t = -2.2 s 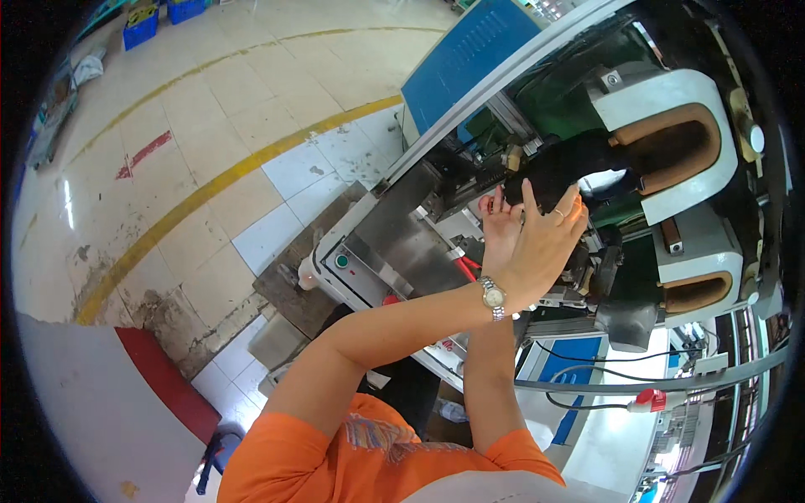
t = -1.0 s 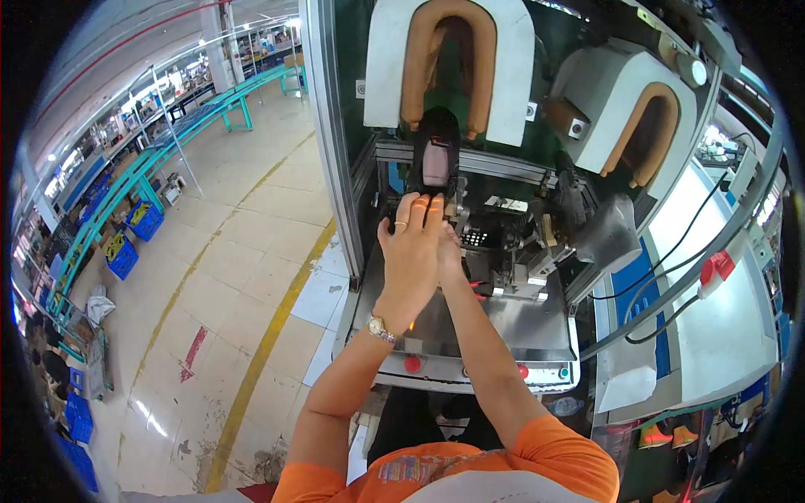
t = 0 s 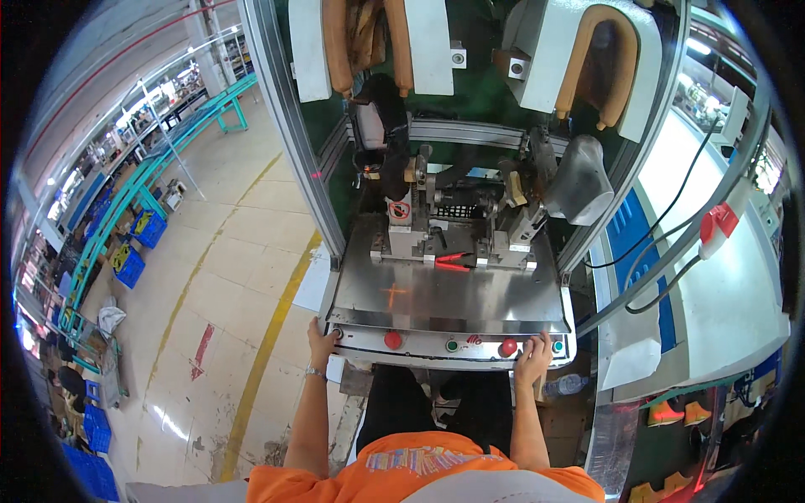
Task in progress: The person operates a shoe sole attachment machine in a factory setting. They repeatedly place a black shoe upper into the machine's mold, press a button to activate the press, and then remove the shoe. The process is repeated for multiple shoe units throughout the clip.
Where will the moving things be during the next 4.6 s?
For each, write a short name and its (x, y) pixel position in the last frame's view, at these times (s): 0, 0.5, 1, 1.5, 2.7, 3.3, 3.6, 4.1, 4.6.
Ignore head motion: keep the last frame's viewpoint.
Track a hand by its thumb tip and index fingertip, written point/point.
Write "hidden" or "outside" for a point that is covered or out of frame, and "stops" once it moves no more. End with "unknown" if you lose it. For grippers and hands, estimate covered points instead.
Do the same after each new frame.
left hand: (337, 332)/(315, 318) (327, 326)/(315, 316) (311, 317)/(305, 309) (313, 318)/(307, 312) (318, 322)/(307, 322) (318, 323)/(306, 323) (320, 319)/(309, 319) (310, 310)/(301, 309) (329, 318)/(331, 318)
right hand: (530, 341)/(534, 338) (532, 343)/(533, 340) (524, 346)/(528, 342) (524, 345)/(527, 342) (526, 345)/(529, 343) (525, 344)/(528, 342) (527, 346)/(530, 343) (605, 417)/(612, 415) (641, 458)/(645, 459)

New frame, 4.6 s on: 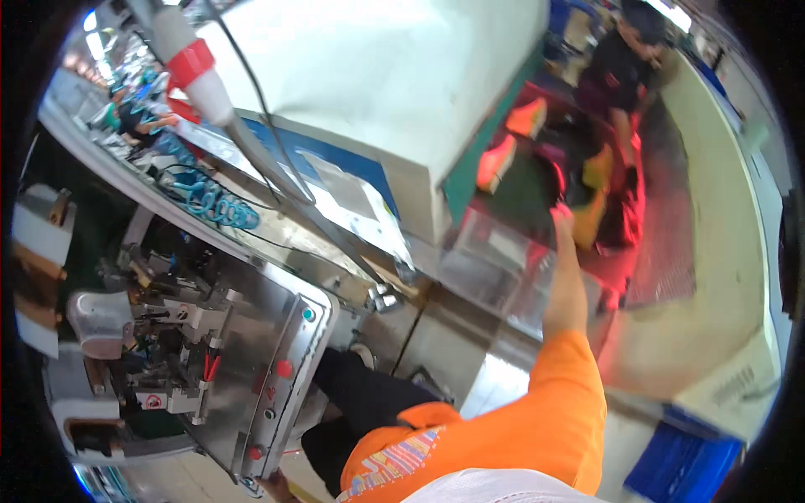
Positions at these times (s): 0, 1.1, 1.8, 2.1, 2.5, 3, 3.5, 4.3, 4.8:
black leather boot upper: (562, 161) (373, 357) (184, 473) (176, 440) (143, 421) (103, 305) (111, 329) (104, 320) (108, 309)
left hand: (246, 471)/(250, 466) (352, 427)/(359, 395) (255, 438)/(231, 414) (167, 407)/(174, 372) (116, 392)/(118, 374) (78, 317)/(78, 303) (151, 339)/(158, 333) (181, 363)/(142, 342) (181, 382)/(148, 354)
right hand: (542, 211)/(546, 205) (463, 325)/(451, 323) (213, 388)/(207, 377) (184, 356)/(173, 367) (139, 319)/(136, 326) (93, 244)/(87, 249) (173, 296)/(166, 305) (189, 287)/(184, 292) (190, 277)/(182, 283)

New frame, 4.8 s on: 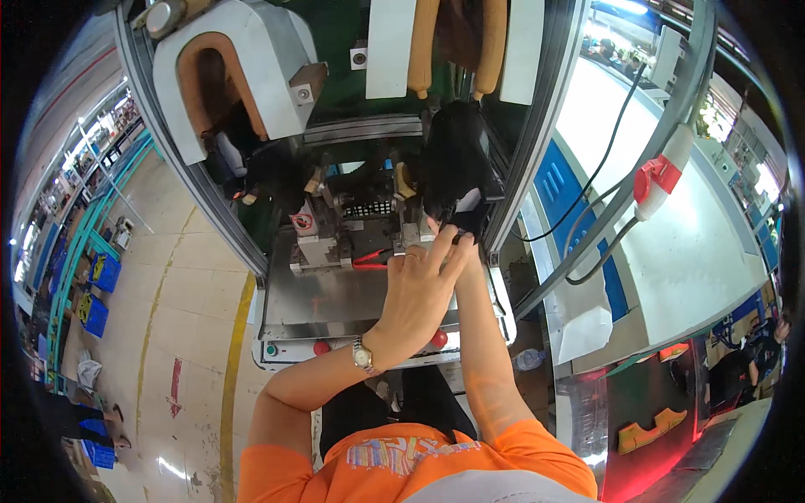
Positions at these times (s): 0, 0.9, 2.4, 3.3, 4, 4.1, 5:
black leather boot upper: (258, 163) (258, 163) (562, 419) (633, 376) stops
left hand: (440, 278)/(464, 239) (214, 193)/(203, 173) (590, 370)/(601, 340) (431, 333)/(434, 322) (419, 346)/(420, 336) (421, 347)/(420, 339) unknown
right hand: (456, 211)/(445, 205) (498, 322)/(517, 308) (590, 424)/(578, 404) (550, 392)/(552, 390) (497, 320)/(506, 314) (500, 322)/(508, 316) (504, 320)/(508, 316)

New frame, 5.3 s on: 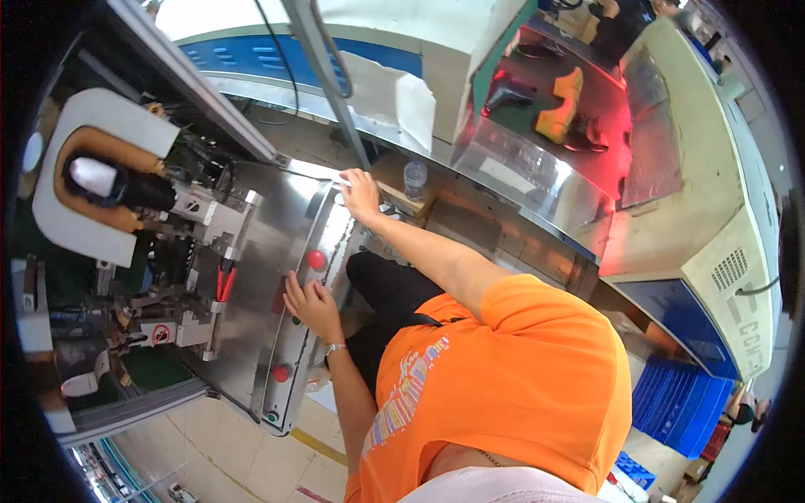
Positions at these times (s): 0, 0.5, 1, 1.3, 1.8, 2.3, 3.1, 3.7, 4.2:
black leather boot upper: (584, 135) (584, 135) (581, 131) (573, 158) (441, 209) (204, 393) (98, 411) (89, 365) (98, 382)
left hand: (315, 284)/(314, 284) (301, 316)/(298, 313) (297, 317)/(296, 315) (356, 268)/(355, 261) (359, 258)/(386, 208) (295, 336)/(267, 314) (82, 401)/(79, 389) (73, 358)/(73, 359) (93, 366)/(91, 370)
right hand: (343, 185)/(343, 178) (548, 158)/(553, 154) (579, 131)/(575, 133) (609, 134)/(610, 129) (507, 256)/(500, 241) (275, 267)/(262, 262) (71, 334)/(70, 336) (64, 308)/(59, 298) (85, 312)/(88, 306)

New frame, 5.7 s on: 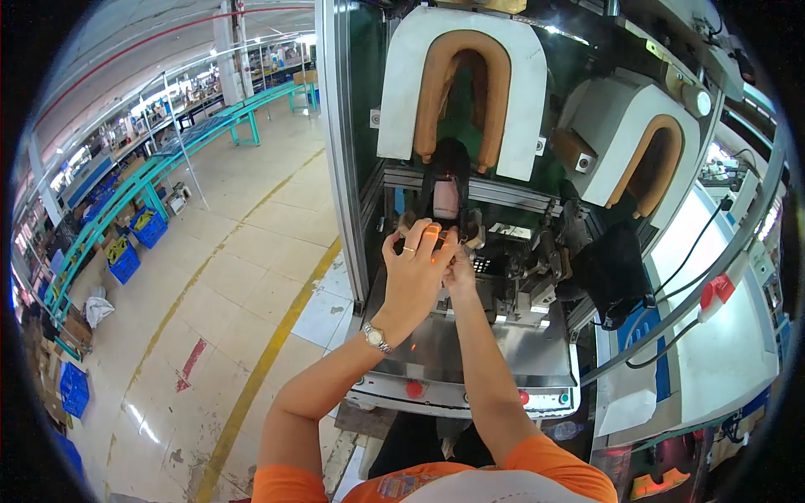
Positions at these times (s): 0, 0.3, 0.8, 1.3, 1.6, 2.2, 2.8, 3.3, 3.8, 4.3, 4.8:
black leather boot upper: (614, 270) (614, 270) (614, 270) (614, 270) (614, 270) (628, 315) (544, 429) (605, 484) (677, 499) (688, 484) (688, 484)
black leather boot upper: (445, 186) (447, 187) (447, 187) (448, 209) stops
left hand: (440, 259)/(451, 235) (443, 260)/(456, 237) (449, 261)/(458, 235) (352, 374)/(337, 364) (346, 372)/(329, 357) (453, 394)/(456, 377) (537, 424)/(542, 418) (542, 446)/(539, 446) (481, 415)/(484, 408) (452, 426)/(452, 424) (451, 427)/(454, 429)
right hand: (455, 239)/(448, 243) (454, 243)/(447, 241) (450, 245)/(442, 240) (628, 335)/(626, 331) (649, 308)/(658, 294) (656, 340)/(664, 338) (569, 422)/(597, 392) (580, 496)/(581, 487) outside (511, 438)/(507, 434) (449, 422)/(444, 422)

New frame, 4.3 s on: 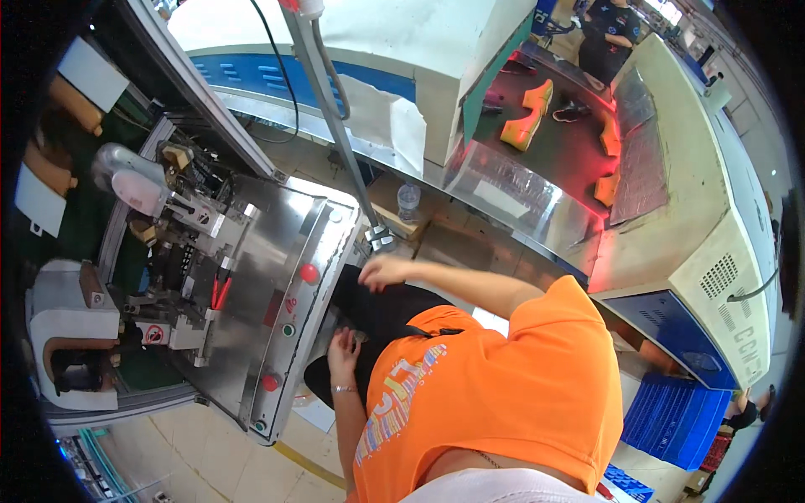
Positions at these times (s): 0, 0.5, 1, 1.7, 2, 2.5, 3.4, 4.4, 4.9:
black leather boot upper: hidden hidden hidden hidden hidden hidden (561, 157) (548, 152) (539, 146)
left hand: (339, 333)/(341, 328) (343, 330)/(347, 327) (337, 327)/(346, 322) (344, 326)/(355, 322) (343, 327)/(353, 322) (344, 328)/(351, 325) (320, 343)/(326, 339) (296, 375)/(294, 367) (424, 256)/(441, 225)
right hand: (368, 283)/(364, 284) (337, 331)/(336, 334) (340, 325)/(338, 328) (351, 330)/(341, 331) (348, 331)/(339, 332) (345, 329)/(342, 336) (480, 210)/(477, 204) (567, 135)/(562, 138) (627, 175)/(590, 147)

